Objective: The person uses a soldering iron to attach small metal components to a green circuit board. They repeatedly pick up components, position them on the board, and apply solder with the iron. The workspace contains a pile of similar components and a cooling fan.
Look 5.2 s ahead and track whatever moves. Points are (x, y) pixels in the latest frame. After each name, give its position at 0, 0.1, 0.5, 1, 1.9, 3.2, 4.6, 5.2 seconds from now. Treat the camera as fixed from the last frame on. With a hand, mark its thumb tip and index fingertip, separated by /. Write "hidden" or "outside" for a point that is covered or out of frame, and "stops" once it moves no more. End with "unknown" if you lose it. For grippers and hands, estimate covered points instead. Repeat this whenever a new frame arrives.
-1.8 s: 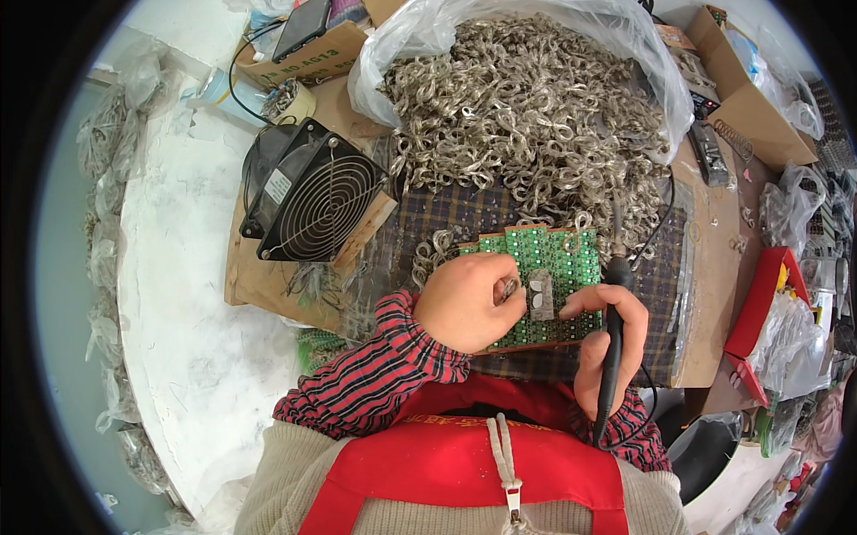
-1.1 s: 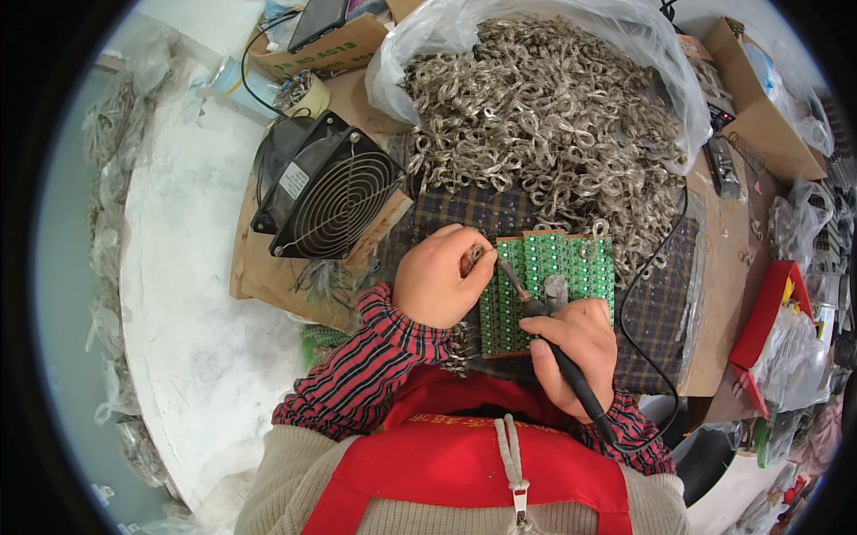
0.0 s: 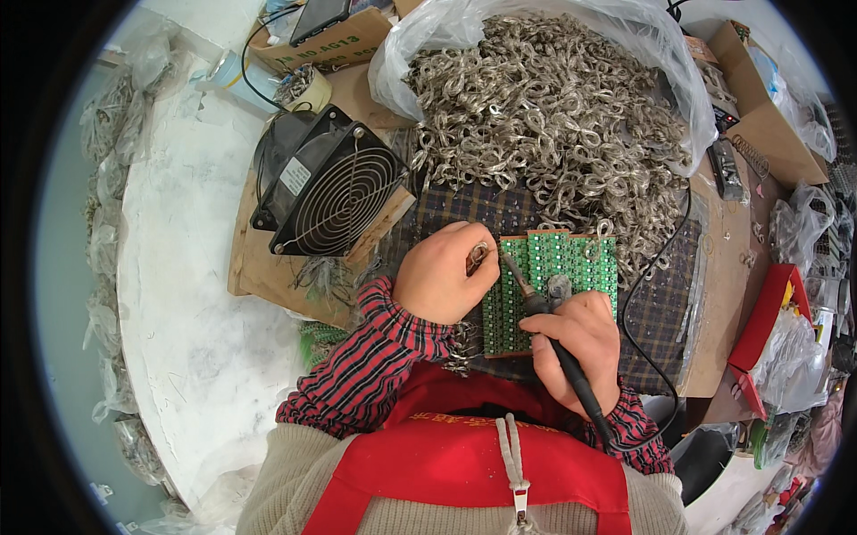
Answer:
black soldering iron: (548, 328) (564, 324) (644, 230) (632, 228) (711, 234) (638, 292) (645, 282) (643, 283)
small coiled silver wire bundle: hidden hidden hidden (608, 247) (619, 237) (555, 284) (523, 288) (515, 287)
left hand: (493, 259)/(484, 255) (492, 259)/(484, 255) (494, 259)/(484, 254) (493, 259)/(483, 253) (614, 251)/(611, 238) (558, 282)/(544, 285) (563, 297)/(554, 287) (555, 293)/(548, 289)
right hand: (540, 340)/(533, 324) (551, 340)/(547, 321) (620, 265)/(614, 237) (614, 258)/(612, 235) (646, 244)/(683, 222) (572, 313)/(603, 305) (580, 297)/(615, 281) (575, 300)/(612, 284)

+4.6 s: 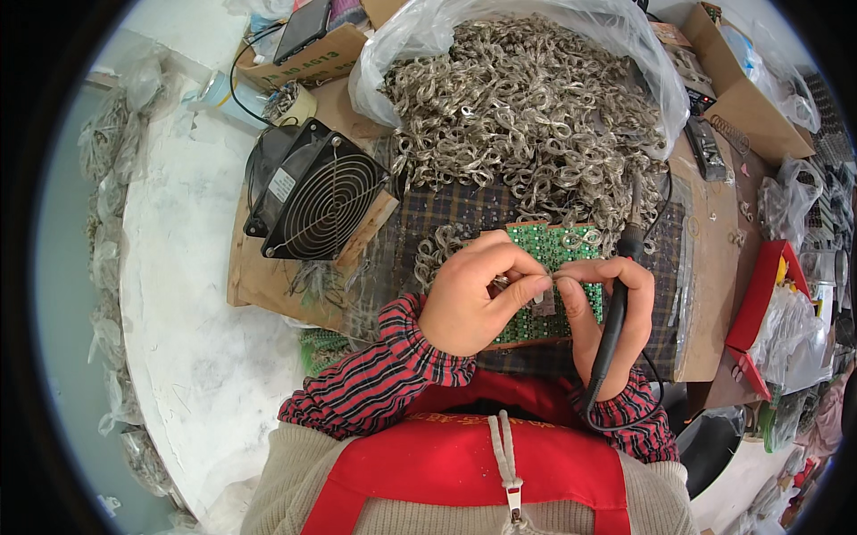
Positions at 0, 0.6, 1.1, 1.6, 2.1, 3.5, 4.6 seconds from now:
black soldering iron: (625, 265) (624, 267) (622, 277) (621, 272) (613, 276) (612, 282) (536, 332)
small coiled silver wire bundle: (505, 280) (498, 280) (491, 279) (497, 290) (496, 293) (500, 292) (455, 271)
left hand: (544, 286)/(536, 277) (537, 283)/(531, 279) (534, 277)/(526, 278) (541, 294)/(532, 288) (542, 296)/(533, 291) (527, 299)/(518, 294) (478, 265)/(470, 264)
right hand: (561, 284)/(594, 265) (558, 288)/(593, 269) (562, 298)/(591, 278) (559, 290)/(589, 272) (563, 292)/(583, 275) (555, 301)/(576, 288) (526, 345)/(518, 329)

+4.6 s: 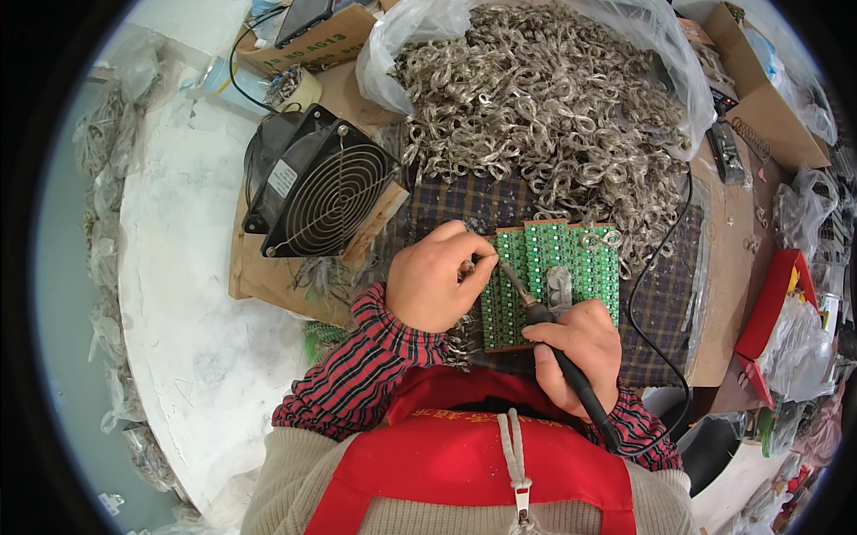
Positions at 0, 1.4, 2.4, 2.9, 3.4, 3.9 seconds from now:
black soldering iron: (550, 336) (651, 289) (674, 244) (664, 267) (644, 277) (644, 285)
small coiled silver wire bundle: (599, 239) (599, 239) (606, 256) (548, 272) (514, 281) (515, 286)
left hand: (492, 262)/(484, 261) (484, 261)/(478, 258) (612, 272)/(616, 248) (566, 287)/(565, 275) (553, 290)/(549, 285) (541, 293)/(534, 287)
right hand: (539, 348)/(532, 333) (615, 304)/(623, 270) (618, 268)/(648, 243) (593, 282)/(623, 270) (596, 298)/(615, 275) (585, 300)/(611, 288)

